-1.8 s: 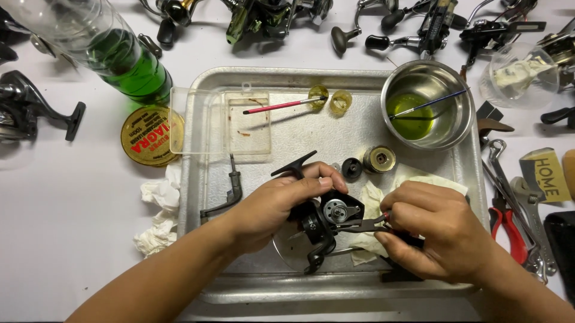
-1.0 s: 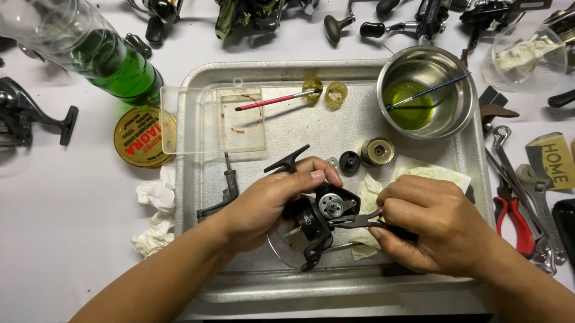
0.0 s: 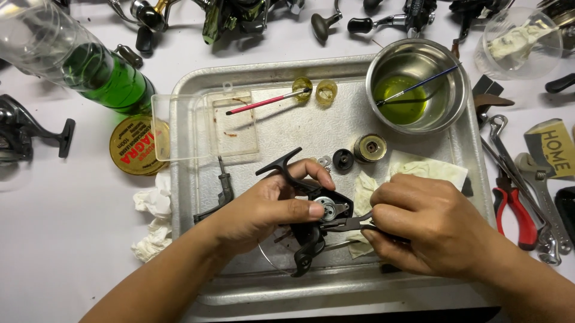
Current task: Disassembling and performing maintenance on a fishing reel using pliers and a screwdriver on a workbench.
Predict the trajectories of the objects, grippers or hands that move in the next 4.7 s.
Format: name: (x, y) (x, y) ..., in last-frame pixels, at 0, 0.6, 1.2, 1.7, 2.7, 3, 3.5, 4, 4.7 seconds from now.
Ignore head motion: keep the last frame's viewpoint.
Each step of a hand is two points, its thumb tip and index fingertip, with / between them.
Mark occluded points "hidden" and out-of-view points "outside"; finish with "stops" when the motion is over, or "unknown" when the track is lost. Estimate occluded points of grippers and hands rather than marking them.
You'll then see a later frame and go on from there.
dark-handled needle-nose pliers: (361, 224) (362, 223) (366, 219) (374, 206) (379, 211) (378, 211) (377, 212) (378, 212) (375, 229)
left hand: (322, 211)/(328, 188) (324, 220)/(333, 190) (322, 207)/(331, 185) (329, 209)/(335, 208) (334, 209)/(332, 212) (335, 210)/(332, 213) (334, 209)/(334, 212) (331, 207)/(334, 209) (319, 189)/(332, 199)
right hand: (364, 227)/(391, 227) (367, 226)/(395, 226) (372, 223)/(398, 222) (377, 214)/(395, 210) (386, 216)/(419, 219) (385, 216)/(417, 219) (385, 216)/(419, 223) (386, 215)/(421, 223) (387, 228)/(424, 238)

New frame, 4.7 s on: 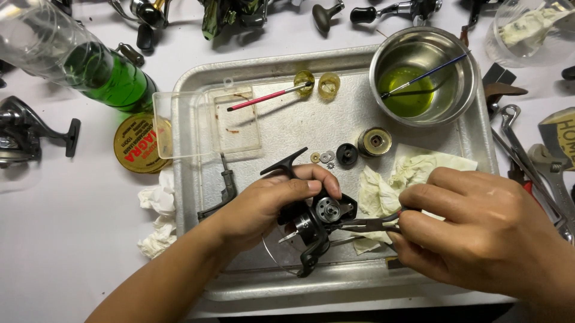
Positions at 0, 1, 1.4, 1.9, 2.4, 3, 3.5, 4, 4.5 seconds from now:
black spinning reel with open gear housing: (313, 218) (314, 221) (314, 218) (314, 217) (309, 207) (305, 179) (298, 189) (306, 189) (305, 193)
dark-handled needle-nose pliers: (379, 224) (358, 228) (347, 228) (338, 227) (341, 219) (380, 201) (359, 215) (366, 215) (376, 219)
left hand: (321, 185)/(336, 195) (322, 186)/(337, 201) (321, 185)/(336, 198) (320, 182)/(335, 196) (311, 174)/(328, 185) (313, 197)/(319, 146) (324, 218)/(318, 163) (319, 205)/(318, 172) (312, 182)/(318, 170)
right hand: (392, 223)/(430, 233) (380, 225)/(416, 236) (381, 224)/(411, 238) (388, 222)/(405, 244) (381, 198)/(414, 233) (380, 210)/(373, 207) (352, 225)/(356, 222) (360, 223)/(358, 218) (372, 226)/(374, 225)

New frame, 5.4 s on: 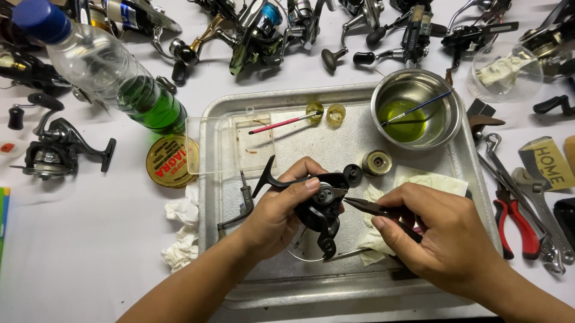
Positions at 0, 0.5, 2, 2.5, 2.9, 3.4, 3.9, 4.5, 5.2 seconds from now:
black spinning reel with open gear housing: (318, 203) (319, 205) (318, 200) (318, 201) (318, 204) (318, 199) (310, 192) (306, 198) (318, 230)
dark-handled needle-nose pliers: (386, 213) (385, 206) (374, 211) (372, 213) (376, 211) (382, 201) (426, 198) (446, 198) (446, 198)
left hand: (318, 181)/(321, 185) (320, 181)/(326, 186) (325, 193)/(323, 186) (325, 194)/(324, 188) (327, 196)/(324, 191) (315, 178)/(321, 178) (302, 166)/(313, 170) (301, 166)/(315, 179) (317, 173)/(327, 181)
right hand: (378, 221)/(379, 212) (379, 214)/(385, 204) (375, 221)/(371, 218) (373, 223)/(370, 221) (376, 218)/(376, 217) (380, 217)/(378, 205) (425, 204)/(435, 193) (387, 216)/(390, 178) (346, 242)/(316, 209)

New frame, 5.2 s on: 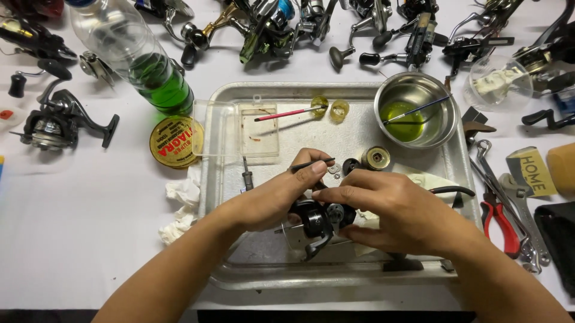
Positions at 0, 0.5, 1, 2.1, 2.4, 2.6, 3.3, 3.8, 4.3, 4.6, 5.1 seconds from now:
black spinning reel with open gear housing: (319, 216) (343, 165) (327, 165) (316, 165) (321, 169) (320, 170) (319, 165) (316, 165) (316, 165) (316, 168) (315, 170)
left hand: (323, 160)/(330, 171) (275, 136)/(321, 142) (325, 172)/(316, 124) (311, 164)/(307, 133) (319, 172)/(314, 135) (318, 169)/(315, 136) (314, 157)/(324, 121) (314, 181)/(320, 121) (314, 185)/(320, 121) (314, 186)/(325, 124) (314, 186)/(326, 130)
right hand: (344, 230)/(319, 196) (351, 195)/(349, 151) (326, 201)/(337, 149) (335, 192)/(339, 160) (335, 195)/(339, 165) (336, 193)/(338, 165) (333, 189)/(332, 167) (331, 190)/(335, 166) (334, 188)/(339, 167) (340, 181)/(343, 174) (336, 184)/(340, 177)

